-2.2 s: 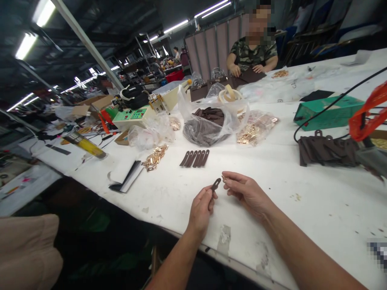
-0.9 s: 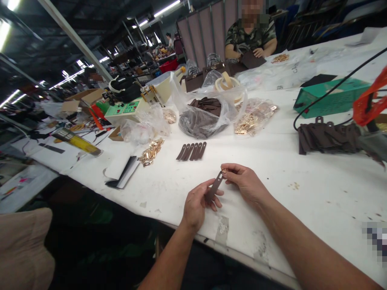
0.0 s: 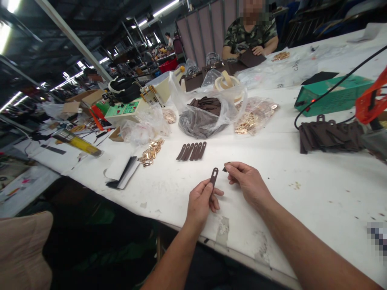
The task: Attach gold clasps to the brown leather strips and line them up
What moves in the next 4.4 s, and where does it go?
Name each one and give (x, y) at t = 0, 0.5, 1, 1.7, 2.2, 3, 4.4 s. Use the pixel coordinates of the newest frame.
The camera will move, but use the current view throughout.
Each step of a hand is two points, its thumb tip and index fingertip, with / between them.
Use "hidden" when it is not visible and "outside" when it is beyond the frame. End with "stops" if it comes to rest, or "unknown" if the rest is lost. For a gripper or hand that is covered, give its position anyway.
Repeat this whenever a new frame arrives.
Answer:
brown leather strip: (213, 179) (214, 181) (215, 181) (215, 182) (214, 186) (217, 191) (203, 160)
small gold clasp: (225, 168) (222, 170) (219, 173) (217, 176) (217, 183) hidden hidden
left hand: (212, 183)/(216, 181) (212, 183)/(217, 181) (216, 186)/(218, 180) (217, 184)/(218, 187) (218, 186)/(220, 191) (216, 191)/(216, 188) (180, 202)/(182, 202)
right hand: (227, 166)/(225, 168) (220, 172)/(220, 167) (219, 175)/(218, 171) (216, 179)/(216, 173) (219, 180)/(218, 184) (218, 179)/(216, 179) (174, 149)/(178, 149)

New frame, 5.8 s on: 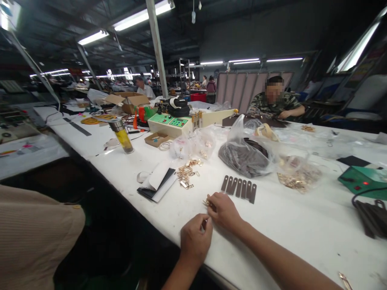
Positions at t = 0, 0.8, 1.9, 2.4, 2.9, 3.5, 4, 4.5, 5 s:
handful of gold clasps: (209, 203) (327, 269) hidden hidden hidden outside stops
bunch of brown leather strips: hidden hidden hidden hidden (319, 241) (272, 237) (284, 238) stops
left hand: (208, 220)/(211, 223) (218, 218)/(214, 216) (277, 241)/(273, 236) (251, 211)/(251, 204) (319, 264)/(304, 247) (282, 227)/(277, 227) (300, 235)/(292, 238) (291, 233)/(295, 243) (301, 240)/(288, 234)
right hand: (212, 207)/(210, 207) outside unknown

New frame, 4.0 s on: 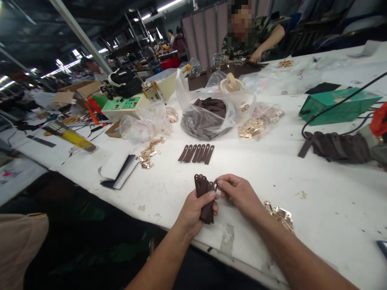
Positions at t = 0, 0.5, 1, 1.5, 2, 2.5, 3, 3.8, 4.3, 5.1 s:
small gold clasp: hidden hidden hidden hidden hidden (250, 196) (213, 182) (221, 187) hidden hidden
left hand: (216, 191)/(216, 194) (211, 191)/(218, 197) (218, 194)/(216, 191) (216, 197)/(215, 199) (217, 199)/(215, 202) (216, 198)/(215, 200) (211, 191)/(211, 192) (217, 193)/(215, 194) (219, 195)/(215, 193) (217, 192)/(219, 196)
right hand: (218, 181)/(216, 184) (221, 180)/(219, 183) (221, 180)/(215, 179) (256, 179)/(253, 176) (264, 210)/(266, 218) (249, 193)/(245, 187) (214, 184)/(209, 182) (222, 181)/(219, 190) (230, 172)/(224, 167) (223, 181)/(223, 189)

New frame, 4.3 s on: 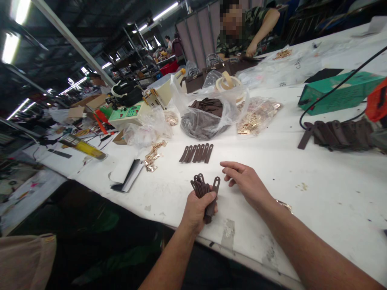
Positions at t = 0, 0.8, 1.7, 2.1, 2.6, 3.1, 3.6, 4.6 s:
brown leather strip: (213, 197) (213, 199) (209, 203) (207, 202) (212, 191) (211, 199) (211, 199) (215, 201)
left hand: (216, 191)/(212, 190) (213, 189)/(216, 193) (210, 186)/(215, 190) (208, 189)/(216, 193) (214, 191)/(213, 189) (211, 191)/(210, 189) (211, 191)/(209, 189) (218, 193)/(215, 192)
right hand: (225, 169)/(220, 165) (217, 178)/(219, 185) (215, 182)/(215, 189) (215, 181)/(216, 189) (214, 182)/(215, 187) (217, 180)/(212, 177) (217, 180)/(212, 178) (214, 180)/(215, 183)

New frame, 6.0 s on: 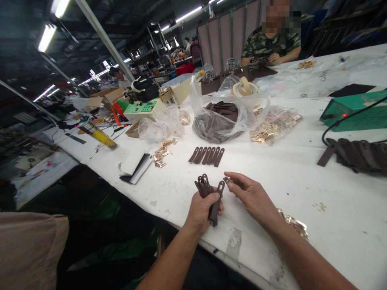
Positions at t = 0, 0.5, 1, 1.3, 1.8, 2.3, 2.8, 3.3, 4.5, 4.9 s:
small gold clasp: (227, 180) (224, 191) (224, 189) (224, 191) (224, 190) (225, 194) (225, 192) (224, 188) hidden hidden
left hand: (219, 193)/(218, 192) (221, 195)/(220, 192) (223, 196)/(222, 194) (224, 196)/(223, 194) (223, 195)/(222, 195) (224, 197)/(223, 196) (223, 195)/(224, 197) (219, 193)/(220, 195) stops
right hand: (228, 183)/(225, 174) (229, 191)/(226, 194) (228, 190)/(224, 185) (227, 190)/(222, 188) (226, 190)/(224, 187) (227, 189)/(229, 195) (227, 189)/(229, 194) (226, 188)/(222, 189) (225, 195)/(219, 185) (224, 195)/(219, 185)

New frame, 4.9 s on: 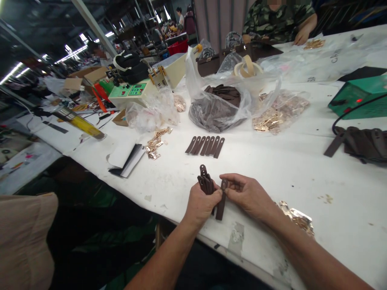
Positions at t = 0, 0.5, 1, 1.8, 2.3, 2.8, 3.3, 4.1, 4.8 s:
brown leather strip: (221, 200) (221, 199) (221, 199) (223, 196) (224, 194) (224, 193) (228, 195) stops
right hand: (226, 191)/(220, 179) (224, 190)/(219, 177) (226, 189)/(224, 177) (228, 188)/(227, 184) (230, 188)/(223, 189) (228, 188)/(227, 191) (232, 189)/(231, 190) (229, 189)/(227, 191) (232, 185)/(232, 187)

